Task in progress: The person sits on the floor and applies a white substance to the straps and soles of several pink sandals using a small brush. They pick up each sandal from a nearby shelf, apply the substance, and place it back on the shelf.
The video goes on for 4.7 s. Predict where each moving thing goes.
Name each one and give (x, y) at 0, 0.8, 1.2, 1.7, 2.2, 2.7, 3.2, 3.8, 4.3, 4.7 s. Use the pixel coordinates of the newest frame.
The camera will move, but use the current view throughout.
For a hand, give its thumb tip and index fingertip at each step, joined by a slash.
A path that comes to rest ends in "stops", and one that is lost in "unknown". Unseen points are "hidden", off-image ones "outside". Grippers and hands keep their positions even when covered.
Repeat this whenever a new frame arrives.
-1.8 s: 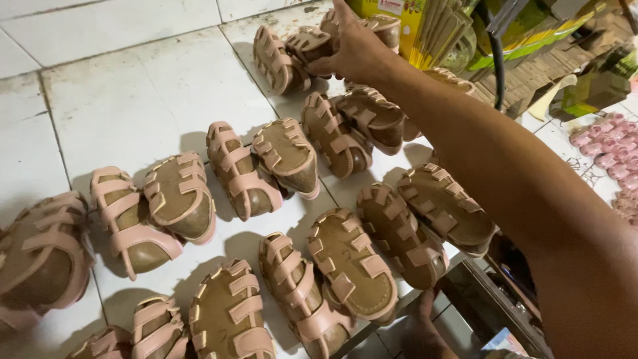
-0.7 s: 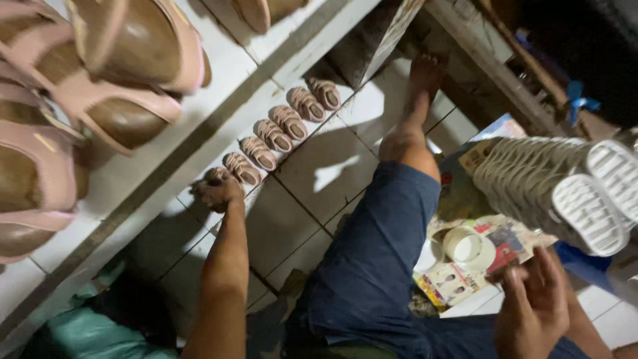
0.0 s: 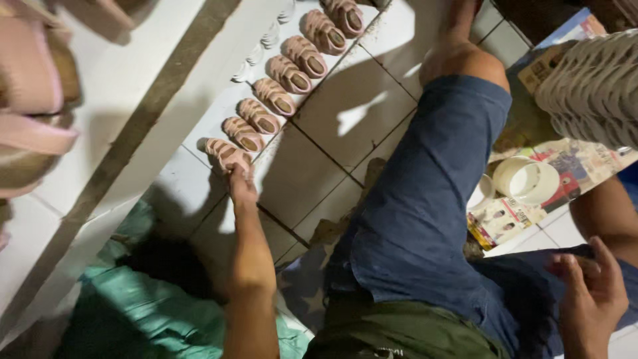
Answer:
pink strappy sandal on a last: (227, 156) (525, 170) (559, 297) (572, 331) (569, 339) (570, 336) (571, 342) (573, 322) (569, 324) (582, 318)
left hand: (229, 135)/(227, 122) (525, 216)/(498, 114) (554, 348)/outside outside outside outside outside (570, 351)/outside (567, 349)/outside (584, 345)/outside
right hand: (568, 246)/(588, 232) (523, 188)/(556, 171) outside outside outside outside/(613, 334) outside outside/(605, 350) outside outside

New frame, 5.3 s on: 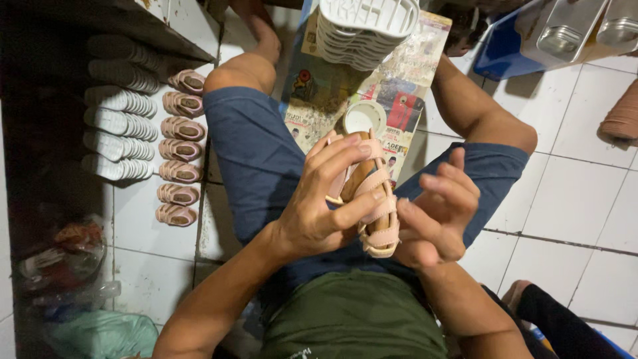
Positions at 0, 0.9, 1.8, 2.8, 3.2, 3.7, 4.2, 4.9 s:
pink strappy sandal on a last: (370, 194) (329, 180) (377, 193) (378, 192) (380, 197) (379, 219) (377, 219) (331, 182)
left hand: (379, 207)/(376, 197) (343, 202)/(317, 166) (378, 199)/(379, 160) (383, 230)/(382, 153) (389, 238)/(384, 158) (383, 230)/(393, 195) (382, 223)/(388, 200) (329, 185)/(330, 141)
right hand: (428, 267)/(400, 204) (335, 133)/(341, 99) (436, 247)/(392, 189) (440, 246)/(404, 189) (442, 237)/(405, 183) (436, 246)/(405, 185) (446, 226)/(404, 172) (356, 138)/(368, 131)

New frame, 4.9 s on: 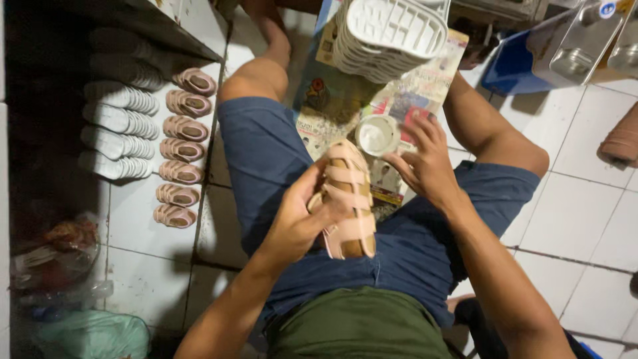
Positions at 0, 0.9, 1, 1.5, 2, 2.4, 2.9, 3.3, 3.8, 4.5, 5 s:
pink strappy sandal on a last: (347, 199) (396, 222) (395, 218) (393, 210) (388, 204) (390, 209) (391, 216) (404, 227) (406, 227) (413, 248) (423, 253)
left hand: (346, 204)/(347, 156) (401, 224)/(399, 166) (402, 219)/(399, 163) (399, 203)/(400, 166) (391, 190)/(395, 166) (391, 183)/(406, 183) (385, 186)/(406, 184) (407, 226)/(404, 169) (414, 232)/(404, 167) (425, 259)/(414, 185) (437, 289)/(423, 189)
right hand: (371, 153)/(383, 146) (462, 268)/(419, 207) (465, 280)/(422, 217) (462, 296)/(418, 233) (451, 302)/(418, 235) (450, 302)/(412, 237) (434, 315)/(410, 253) (467, 305)/(422, 241) (479, 317)/(430, 246) (481, 311)/(446, 237) (497, 311)/(465, 237)

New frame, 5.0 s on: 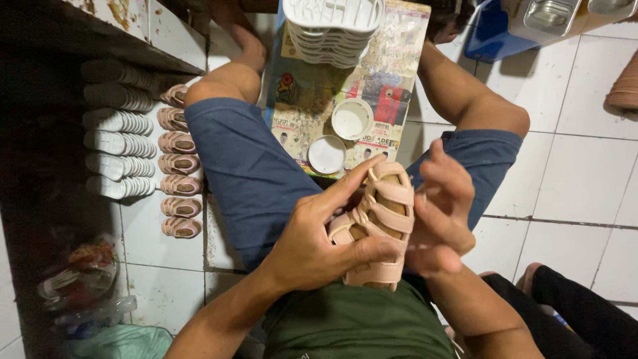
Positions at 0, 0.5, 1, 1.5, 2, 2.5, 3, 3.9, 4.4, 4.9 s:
pink strappy sandal on a last: (380, 221) (384, 214) (388, 213) (395, 222) (401, 230) (344, 184) (340, 196) (330, 185) (323, 170) (308, 165)
left hand: (393, 253)/(378, 160) (397, 264)/(385, 161) (397, 266)/(390, 169) (381, 248)/(399, 202) (379, 231)/(398, 213) (303, 153)/(347, 153) (308, 157)/(347, 170) (297, 145)/(344, 147) (272, 138)/(323, 127) (256, 134)/(306, 117)
right hand: (459, 269)/(416, 199) (473, 269)/(421, 205) (480, 268)/(423, 215) (484, 283)/(421, 230) (489, 275)/(425, 223) (373, 270)/(350, 206) (362, 273)/(339, 187) (365, 258)/(342, 188) (378, 278)/(346, 205) (337, 289)/(320, 212)

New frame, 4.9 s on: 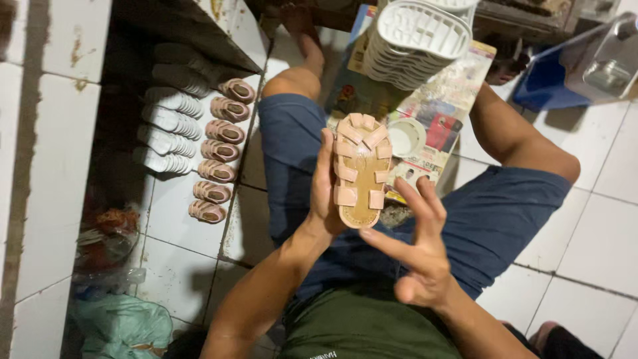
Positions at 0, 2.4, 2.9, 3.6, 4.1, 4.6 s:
pink strappy sandal on a last: (361, 171) outside hidden hidden hidden hidden
pink strappy sandal on a last: (207, 211) (207, 211) (207, 211) (199, 206) (259, 110) (381, 174)
left hand: (323, 132)/(373, 125) (97, 195)/(83, 203) (170, 160)/(171, 158) (194, 182)/(193, 193) (239, 108)/(267, 74) (362, 170)/(392, 151)

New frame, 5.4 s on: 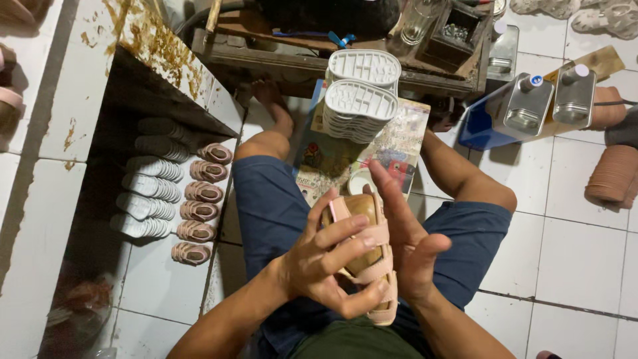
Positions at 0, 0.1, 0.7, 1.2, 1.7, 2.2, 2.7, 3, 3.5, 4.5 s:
pink strappy sandal on a last: (363, 253) (364, 257) (369, 263) (375, 258) (372, 252) (362, 251) (360, 249) (362, 246) (331, 226) (359, 238)
left hand: (381, 276)/(378, 291) (383, 280)/(381, 295) (384, 283)/(384, 295) (384, 269)/(378, 275) (380, 266)/(377, 270) (380, 270)/(374, 281) (384, 268)/(377, 276) (381, 265)/(379, 275) (347, 247)/(341, 248) (377, 256)/(375, 262)
right hand: (448, 254)/(380, 182) (453, 260)/(385, 193) (432, 271)/(391, 225) (416, 287)/(385, 232) (428, 270)/(382, 227) (427, 260)/(387, 218) (419, 286)/(385, 236) (417, 281)/(383, 228) (345, 194)/(352, 171) (429, 268)/(381, 232)

